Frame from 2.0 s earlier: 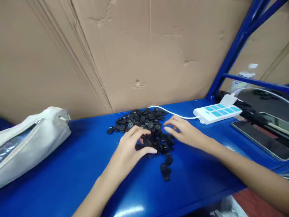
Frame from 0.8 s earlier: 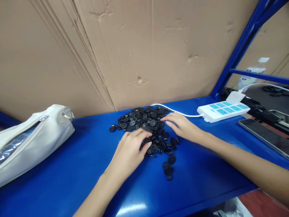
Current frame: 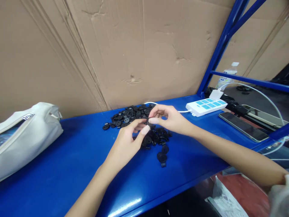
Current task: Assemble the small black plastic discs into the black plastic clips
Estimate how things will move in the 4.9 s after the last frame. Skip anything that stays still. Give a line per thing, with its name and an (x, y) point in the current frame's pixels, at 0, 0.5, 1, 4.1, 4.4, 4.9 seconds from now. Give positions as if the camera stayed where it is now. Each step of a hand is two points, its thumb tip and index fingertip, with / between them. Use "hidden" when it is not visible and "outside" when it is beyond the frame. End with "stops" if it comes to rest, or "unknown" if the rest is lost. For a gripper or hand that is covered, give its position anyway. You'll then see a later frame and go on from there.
small black plastic disc: (149, 122) hidden hidden (139, 136) (141, 138) (148, 136)
left hand: (149, 127)/(149, 121) (144, 128)/(147, 116) (150, 132)/(152, 126) (147, 126)/(151, 122) (150, 128)/(152, 120) (156, 135)/(159, 124)
right hand: (149, 120)/(151, 119) (147, 121)/(142, 127) (152, 131)/(141, 130) unknown

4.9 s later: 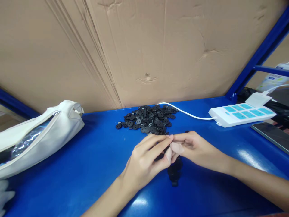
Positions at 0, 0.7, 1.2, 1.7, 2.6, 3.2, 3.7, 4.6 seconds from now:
small black plastic disc: (160, 151) (172, 149) hidden hidden hidden hidden hidden hidden
small black plastic disc: hidden hidden hidden hidden hidden hidden (176, 137) (175, 145)
left hand: (171, 151)/(176, 140) (166, 150)/(171, 146) (146, 130)/(150, 125) (159, 156)/(168, 143) (148, 134)/(152, 130) (156, 135)/(158, 132) (158, 136)/(152, 136) (175, 151)/(179, 139)
right hand: (167, 148)/(162, 154) (170, 152)/(165, 152) (190, 119)/(187, 121) (181, 129)/(175, 129) (182, 131)/(175, 137) (181, 129)/(173, 129) (181, 134)/(177, 137) (177, 148)/(170, 147)

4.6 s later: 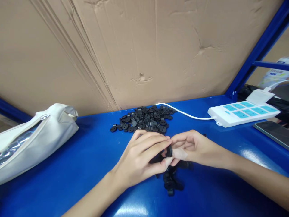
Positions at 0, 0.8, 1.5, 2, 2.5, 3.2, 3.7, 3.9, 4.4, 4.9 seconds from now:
small black plastic disc: hidden hidden hidden hidden hidden (165, 150) (172, 154) (173, 155) (170, 152) (172, 156)
left hand: (169, 157)/(174, 144) (177, 163)/(175, 146) (167, 155)/(170, 145) (150, 140)/(154, 136) (155, 145)/(159, 143) (169, 160)/(172, 144) (171, 163)/(175, 147) (169, 160)/(175, 149) (173, 161)/(172, 147) (171, 158)/(168, 158)
right hand: (170, 154)/(164, 153) (180, 162)/(177, 160) (169, 149)/(161, 157) (188, 135)/(173, 132) (180, 134)/(174, 139) (168, 154)/(158, 148) (173, 158)/(161, 151) (176, 159)/(162, 147) (173, 156)/(157, 152) (175, 160)/(160, 161)

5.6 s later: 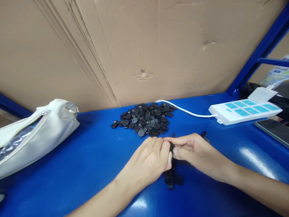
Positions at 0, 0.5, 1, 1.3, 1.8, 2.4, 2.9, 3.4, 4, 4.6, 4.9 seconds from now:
black plastic clip: hidden hidden hidden hidden hidden (164, 142) (171, 150) (173, 147) (176, 153) (170, 143) hidden
left hand: (165, 149)/(165, 154) (154, 138)/(153, 144) (155, 135)/(150, 139) (153, 136)/(150, 140) (154, 133)/(152, 121) (166, 151)/(172, 129) (173, 157)/(179, 138) (178, 154)/(172, 131) (175, 159)/(175, 140) (167, 148)/(173, 130) (146, 131)/(149, 128)
right hand: (173, 154)/(156, 148) (171, 125)/(164, 119) (170, 129)/(164, 129) (171, 127)/(164, 125) (168, 130)/(163, 127) (168, 141)/(163, 138) (169, 153)/(165, 151) (176, 152)/(173, 144) (176, 158)/(174, 153) (171, 144)/(172, 145) (176, 135)/(177, 137)

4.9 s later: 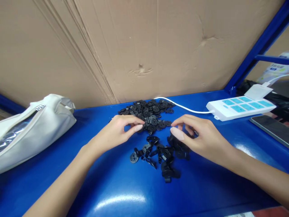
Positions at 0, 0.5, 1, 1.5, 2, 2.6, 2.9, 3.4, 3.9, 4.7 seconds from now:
small black plastic disc: hidden hidden hidden hidden (171, 132) (173, 141) (171, 140) (171, 139) hidden hidden
left hand: (144, 127)/(147, 124) (150, 132)/(149, 134) (146, 131)/(155, 130) (144, 129)/(150, 126) (165, 139)/(174, 124) (170, 148)/(173, 137) (167, 148)/(169, 141) (169, 151)/(170, 147) (159, 135)/(161, 132) (156, 132)/(156, 132)
right hand: (173, 130)/(174, 132) (175, 130)/(175, 137) (175, 131)/(176, 139) (175, 132)/(176, 140) (172, 137)/(159, 133) (173, 146)/(159, 136) (172, 145)/(157, 135) (172, 146)/(158, 136) (176, 118)/(170, 112) (166, 129)/(165, 127)

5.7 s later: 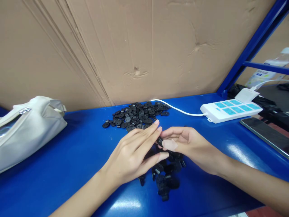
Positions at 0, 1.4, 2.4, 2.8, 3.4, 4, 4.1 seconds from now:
black plastic clip: (159, 142) hidden (166, 131) hidden hidden hidden hidden
small black plastic disc: hidden hidden hidden hidden (147, 128) (160, 139) (161, 139)
left hand: (163, 152)/(165, 131) (164, 156)/(169, 136) (142, 131)/(148, 118) (135, 135)/(137, 132) (146, 126)/(146, 116) (160, 138)/(161, 138) (160, 138)/(161, 138)
right hand: (163, 145)/(158, 137) (168, 156)/(156, 148) (165, 143)/(164, 136) (168, 135)/(164, 135) (165, 139)/(158, 135) (165, 147)/(153, 131) (165, 149)/(154, 131)

